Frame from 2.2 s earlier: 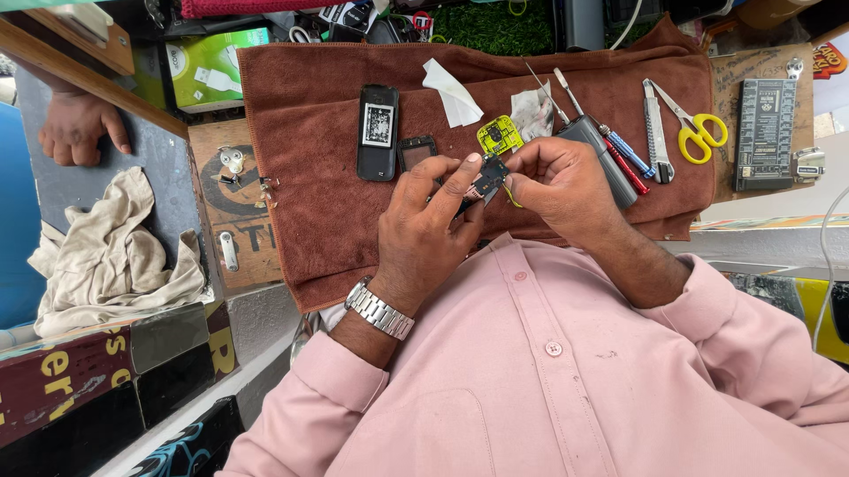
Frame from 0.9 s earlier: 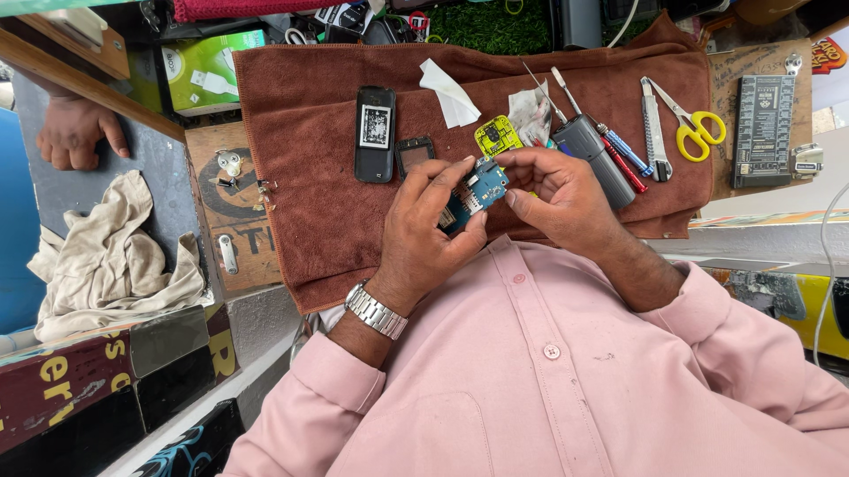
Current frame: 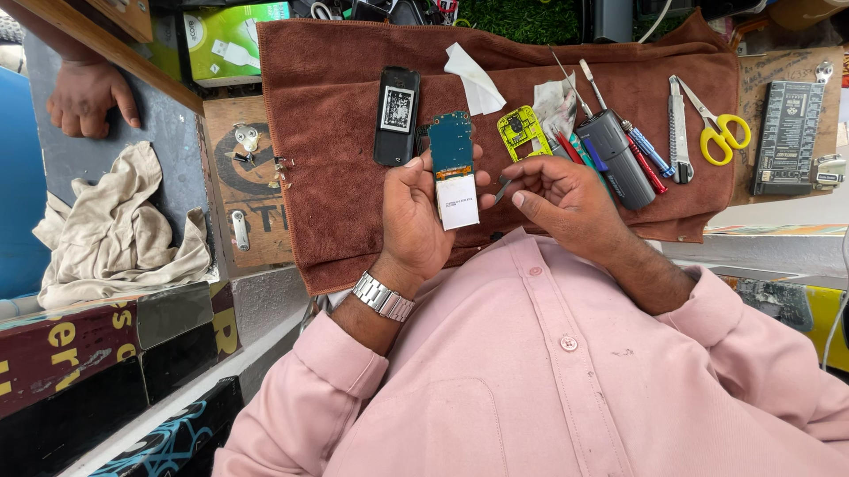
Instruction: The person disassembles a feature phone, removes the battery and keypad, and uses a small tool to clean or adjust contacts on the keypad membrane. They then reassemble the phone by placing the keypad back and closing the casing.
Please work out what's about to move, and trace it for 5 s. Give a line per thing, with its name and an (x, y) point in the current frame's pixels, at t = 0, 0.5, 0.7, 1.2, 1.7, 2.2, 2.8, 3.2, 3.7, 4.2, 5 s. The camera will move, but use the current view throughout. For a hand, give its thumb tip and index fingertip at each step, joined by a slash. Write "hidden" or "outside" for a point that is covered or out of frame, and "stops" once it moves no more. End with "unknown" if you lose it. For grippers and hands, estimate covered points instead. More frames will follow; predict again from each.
teal phone circuit board with screen: (452, 162) (454, 163) (455, 165) (458, 167) (461, 174) (471, 183) (493, 206) (493, 205) (492, 208) (500, 206) (490, 198)
left hand: (412, 161)/(464, 142) (410, 161)/(466, 138) (412, 161)/(461, 136) (414, 160)/(456, 137) (414, 151)/(469, 141) (431, 156)/(484, 148) (465, 174)/(509, 182) (467, 172)/(503, 154) (473, 178)/(503, 185) (488, 187)/(490, 180) (465, 174)/(467, 164)
right hand: (519, 199)/(507, 177) (511, 207)/(504, 177) (501, 228)/(502, 188) (494, 238)/(500, 212) (489, 237)/(498, 215) (495, 247)/(500, 220) (525, 177)/(520, 158) (529, 180)/(521, 167) (528, 184)/(521, 171) (529, 194)/(524, 177) (532, 174)/(527, 159)

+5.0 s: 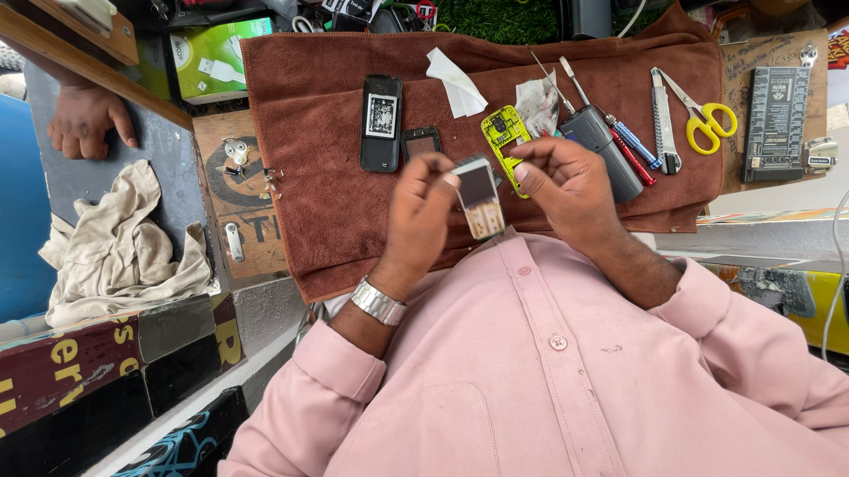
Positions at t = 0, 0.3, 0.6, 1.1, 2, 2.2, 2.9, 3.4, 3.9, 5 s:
teal phone circuit board with screen: (479, 199) (434, 174) (431, 179) (418, 170) (479, 129) (476, 130) (478, 134) (487, 138) (483, 137) (460, 132)
white keypad membrane with metal domes: (486, 219) (449, 197) (439, 207) (423, 198) (498, 170) (496, 171) (496, 175) (499, 178) (497, 176) (537, 155)
small flat metal blade tool: (492, 186) (492, 186) (490, 190) (503, 191) (545, 195) (550, 197) (544, 204) (542, 204) (541, 203) (580, 196)
left hand: (452, 176)/(454, 166) (391, 154)/(396, 148) (392, 146)/(410, 144) (376, 139)/(418, 126) (408, 88)/(488, 37) (407, 92)/(489, 39) (411, 100)/(493, 48) (425, 99)/(503, 54) (423, 101)/(493, 52) (430, 87)/(456, 78)
right hand: (520, 173)/(514, 158) (514, 180)/(514, 166) (497, 202)/(492, 165) (515, 200)/(519, 191) (545, 187)/(545, 163) (545, 188)/(545, 164) (539, 193)/(538, 175) (537, 196)/(535, 178) (539, 193)/(532, 170) (571, 172)/(587, 157)

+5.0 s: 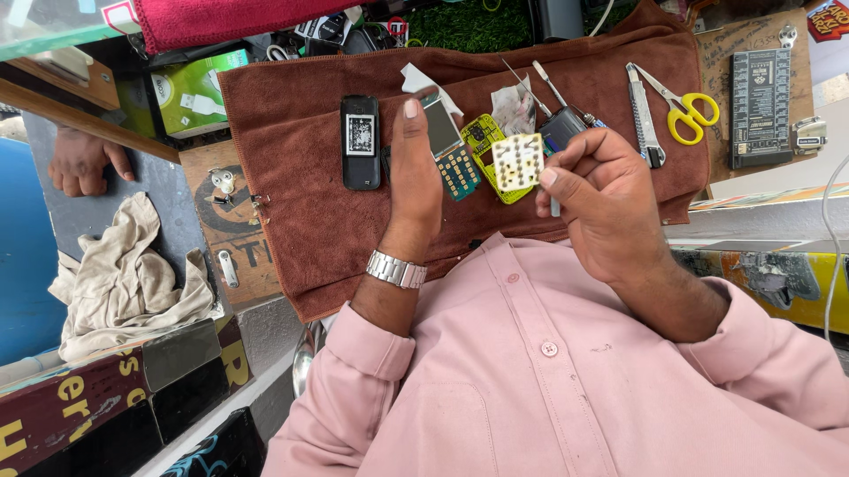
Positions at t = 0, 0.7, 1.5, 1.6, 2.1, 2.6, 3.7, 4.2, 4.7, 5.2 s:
teal phone circuit board with screen: (447, 143) (461, 169) (461, 169) (461, 169) (461, 169) (476, 176) (470, 176) (467, 180) (466, 177) (476, 182)
small flat metal blade tool: (554, 201) (551, 201) (527, 202) (528, 203) (543, 201) (533, 202) (521, 188) stops
yellow phone inner frame: (491, 152) (491, 152) (491, 152) (491, 152) (491, 152) (491, 152) (509, 134) (504, 118) stops
black phone front casing with keypad: (387, 164) (387, 164) (387, 164) (387, 164) (387, 164) hidden hidden hidden hidden (388, 187)
left hand: (408, 105)/(436, 93) (507, 153)/(496, 141) outside/(4, 71) (47, 27)/outside (220, 100)/(173, 86) (487, 223)/(478, 129) (489, 233)/(467, 135) (468, 226)/(462, 137) (422, 208)/(433, 133) (466, 209)/(480, 158)
right hand: (552, 176)/(567, 160) (549, 177)/(561, 164) (528, 184)/(534, 171) (526, 185)/(534, 172) (541, 181)/(549, 172) (539, 194)/(532, 189) (529, 189)/(527, 169) (526, 184)/(525, 164) (516, 197)/(522, 176) (554, 160)/(561, 146)

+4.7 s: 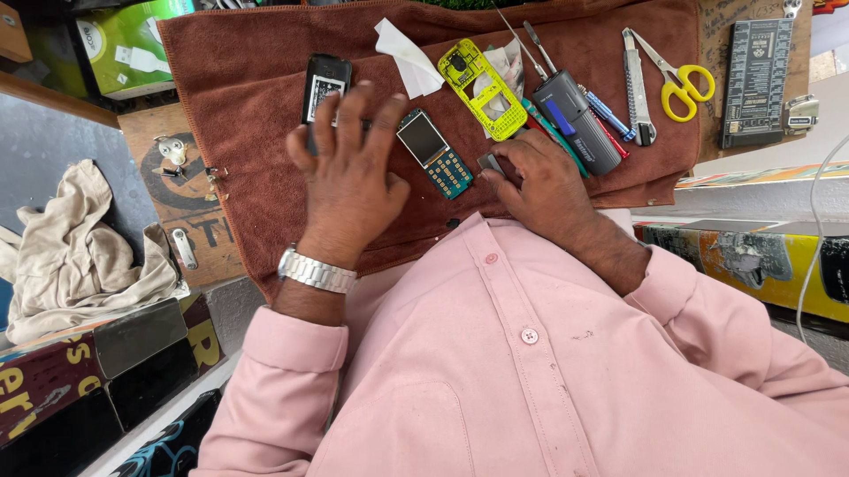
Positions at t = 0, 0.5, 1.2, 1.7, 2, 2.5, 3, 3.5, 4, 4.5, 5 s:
teal phone circuit board with screen: (434, 154) (445, 160) (445, 168) stops
small flat metal blade tool: (494, 166) (498, 165) (494, 160) (491, 158) (479, 158) (474, 164) stops
left hand: (386, 187)/(396, 104) (433, 189)/(449, 134) (449, 203)/(431, 147) (443, 192)/(429, 145) (452, 187)/(432, 147) stops
right hand: (487, 177)/(494, 154) (528, 138)/(536, 123) (503, 168)/(511, 160) (491, 163)/(489, 148) (483, 165)/(479, 150) (478, 171)/(484, 170) (471, 168)/(481, 172) stops

